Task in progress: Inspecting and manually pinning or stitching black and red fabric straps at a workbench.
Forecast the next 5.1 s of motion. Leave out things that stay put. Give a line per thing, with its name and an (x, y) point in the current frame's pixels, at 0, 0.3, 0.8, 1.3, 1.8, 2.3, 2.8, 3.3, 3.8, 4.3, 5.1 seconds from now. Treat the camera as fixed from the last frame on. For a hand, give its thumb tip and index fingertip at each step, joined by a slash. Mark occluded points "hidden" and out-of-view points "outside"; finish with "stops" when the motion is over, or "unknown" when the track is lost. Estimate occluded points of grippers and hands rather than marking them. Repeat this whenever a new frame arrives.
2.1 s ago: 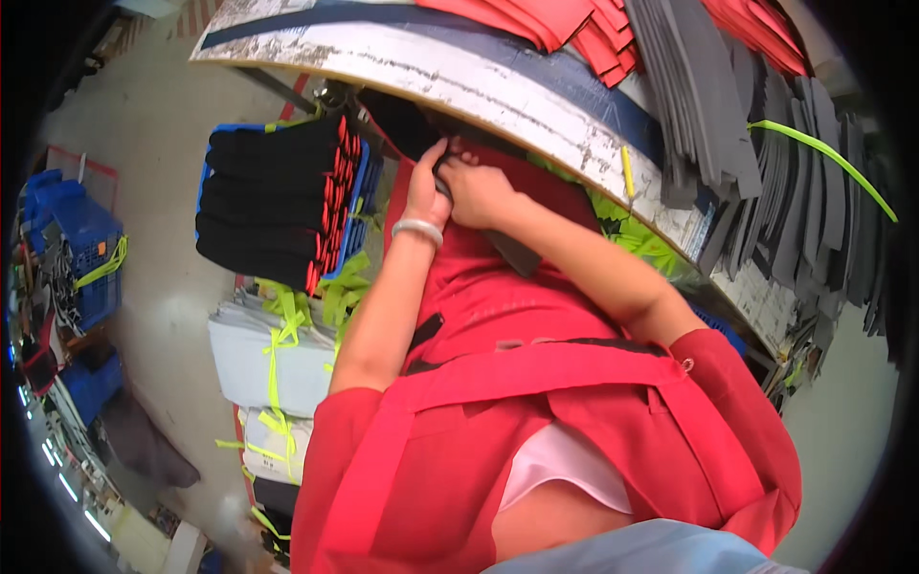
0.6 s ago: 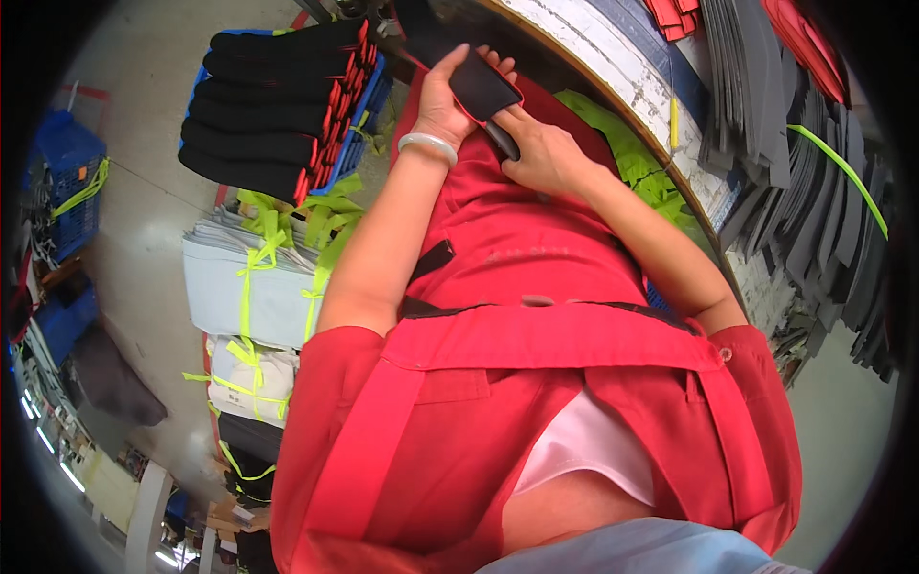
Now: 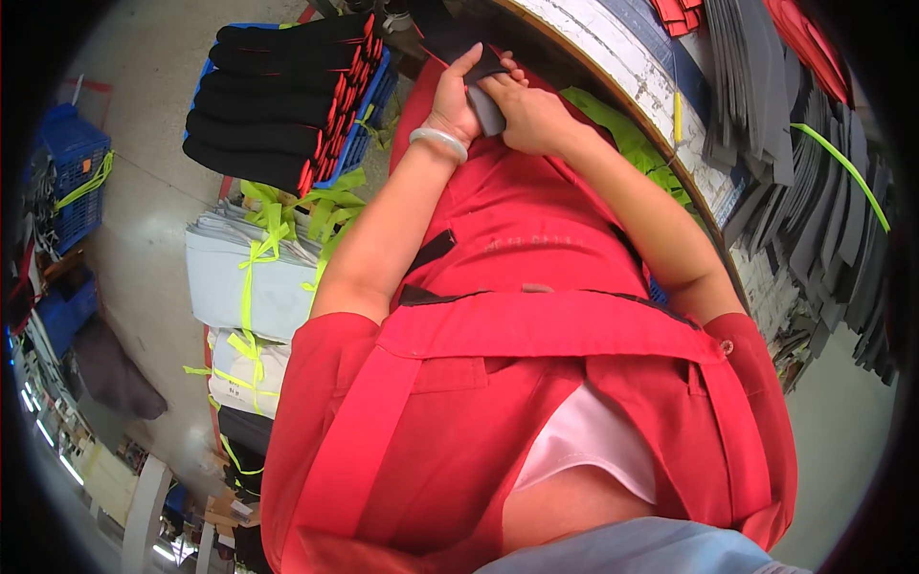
black and red fabric strap: (442, 29) (446, 28) (425, 29) (456, 78) (558, 53) (498, 49) (381, 71) (393, 58) (387, 67) (383, 54) (410, 61)
grey foam strip: (487, 112) (491, 105) (474, 93) hidden hidden hidden hidden hidden hidden hidden hidden
left hand: (480, 46)/(505, 54) (486, 44)/(495, 50) (476, 50)/(495, 54) (486, 152)/(499, 146) (484, 101)/(509, 126) (547, 136)/(553, 123) (489, 79)/(498, 78) (485, 83)/(481, 76) (484, 79)/(481, 70) (465, 73)/(459, 60) (455, 55)/(442, 44)
right hand: (513, 125)/(484, 88) (507, 100)/(495, 90) (507, 100)/(478, 85) (435, 47)/(413, 45) outside outside (545, 101)/(546, 79) (514, 145)/(526, 161) (543, 95)/(530, 87) (524, 110)/(527, 117) (512, 125)/(525, 116)

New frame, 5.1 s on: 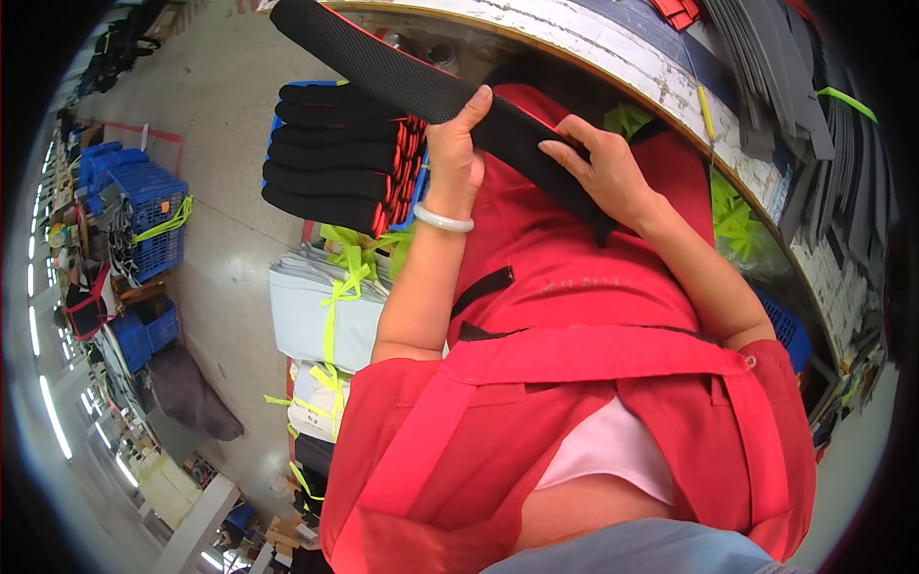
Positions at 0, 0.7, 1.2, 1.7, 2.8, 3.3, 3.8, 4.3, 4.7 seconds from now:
black and red fabric strap: (448, 103) (478, 127) (479, 127) (426, 227) (464, 261) (466, 263) (469, 257) (481, 260) (474, 272)
yellow-handled needle tool: (705, 112) (705, 112) (705, 112) (705, 112) (705, 112) (705, 112) (705, 112) (678, 141) (638, 182)
left hand: (486, 92)/(474, 84) (392, 74)/(390, 73) (367, 48)/(361, 48) (499, 119)/(500, 103) (533, 155)/(529, 156) (539, 147)/(534, 151) (541, 155)/(544, 137) (555, 153)/(561, 158) (548, 176)/(556, 161)
right hand: (548, 147)/(559, 138) (589, 168)/(597, 156) (575, 169)/(581, 151) (491, 43)/(483, 27) (516, 104)/(528, 113) (544, 107)/(541, 133) (621, 81)/(613, 82) (679, 68)/(692, 72) (598, 171)/(593, 169)

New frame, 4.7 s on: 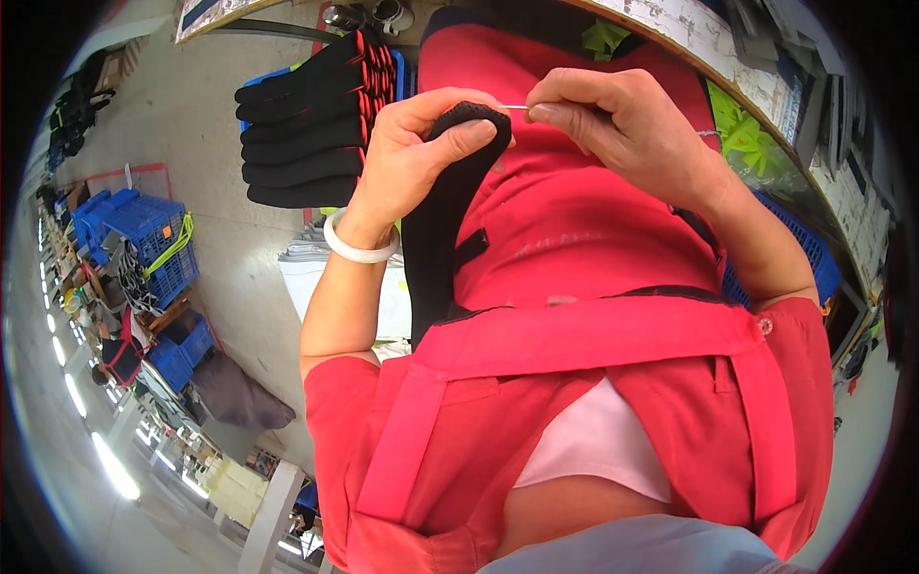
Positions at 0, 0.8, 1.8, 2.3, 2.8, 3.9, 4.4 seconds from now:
black and red fabric strap: (429, 258) (439, 279) (428, 296) (430, 298) (425, 311) (427, 279) (441, 268)
yellow-handled needle tool: (603, 118) (608, 167) (592, 161) (591, 162) (590, 167) (690, 42) (690, 42)
left hand: (491, 131)/(499, 111) (513, 174)/(518, 159) (517, 187)/(524, 168) (529, 195)/(535, 175) (542, 212)/(549, 190) (522, 182)/(524, 130) (526, 164)/(511, 100)
right hand: (548, 115)/(545, 111) (544, 160)/(536, 173) (559, 167)/(562, 162) (553, 158)/(559, 164) (566, 177)/(576, 171) (566, 49)/(565, 49) (506, 118)/(527, 140)

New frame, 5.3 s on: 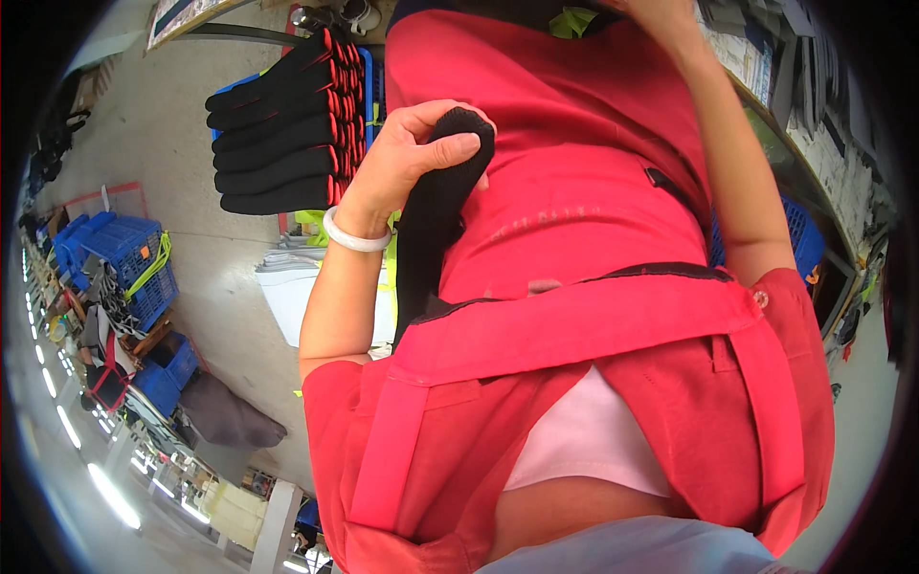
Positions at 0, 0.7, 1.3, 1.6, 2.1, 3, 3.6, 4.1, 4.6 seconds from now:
black and red fabric strap: (421, 251) (416, 248) (418, 253) (401, 243) (400, 264) (406, 262) (409, 276) (412, 281) (407, 284)
yellow-handled needle tool: hidden (553, 49) (531, 152) (539, 122) (531, 121) (555, 99) (561, 138) (563, 121) (559, 131)
left hand: (475, 144)/(485, 130) (438, 142)/(449, 120) (431, 144)/(439, 126) (394, 120)/(409, 106) (436, 143)/(440, 117) (435, 135)/(442, 117) (484, 168)/(490, 147) (500, 163)/(504, 150) (517, 170)/(521, 157)
right hand: outside (503, 42)/(506, 46) (478, 146)/(468, 165) (486, 119)/(484, 134) (485, 121)/(479, 117) (514, 105)/(511, 112) (506, 134)/(506, 157) (528, 134)/(527, 130) (519, 147)/(529, 142)

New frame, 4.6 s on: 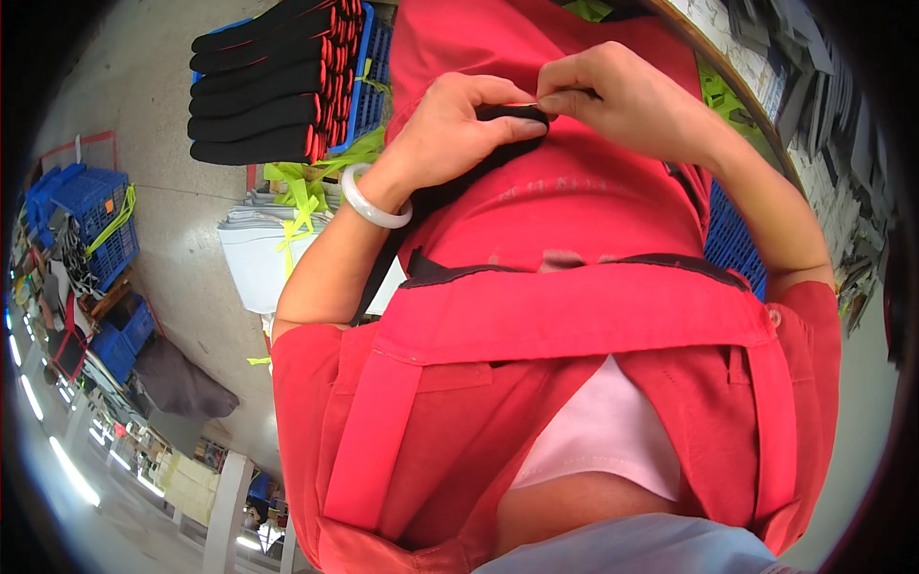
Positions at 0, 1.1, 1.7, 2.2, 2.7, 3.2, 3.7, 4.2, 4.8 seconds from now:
black and red fabric strap: (395, 237) (428, 47) outside (324, 18) (313, 3) (342, 3) (375, 30) (389, 52) (392, 139)
yellow-handled needle tool: (592, 98) hidden outside stops
left hand: (539, 129)/(542, 117) (440, 102)/(443, 93) (424, 35)/(425, 29) outside outside outside (214, 54)/(239, 37) (242, 86)/(259, 75) (397, 1)/(392, 22)

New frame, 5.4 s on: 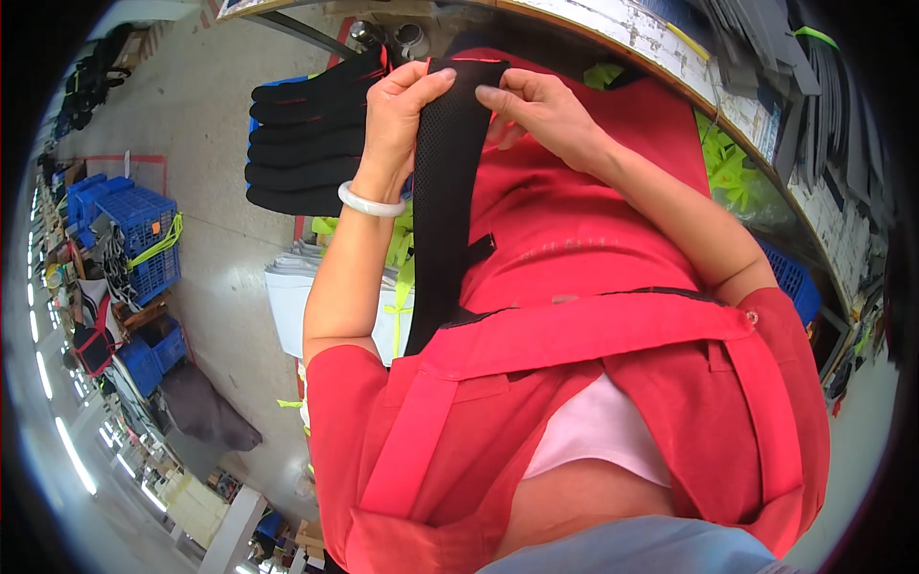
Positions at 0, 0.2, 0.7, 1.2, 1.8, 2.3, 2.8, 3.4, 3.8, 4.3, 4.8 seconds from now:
black and red fabric strap: (442, 215) (446, 215) (446, 237) (463, 187) (392, 89) (302, 117) (314, 108) stops
left hand: (454, 77)/(455, 77) (469, 79)/(471, 76) (499, 124)/(500, 119) (481, 222)/(479, 211) (394, 177)/(404, 180) (383, 98)/(401, 91) (394, 111)/(401, 105) (400, 155)/(409, 139) (395, 125)/(406, 119) (469, 57)/(481, 53) outside
right hand: (480, 94)/(482, 109) (493, 77)/(488, 99) (489, 89)/(503, 100) (526, 8)/(542, 12) outside (460, 82)/(460, 87) (461, 87)/(460, 91) (453, 72)/(448, 66) outside outside outside

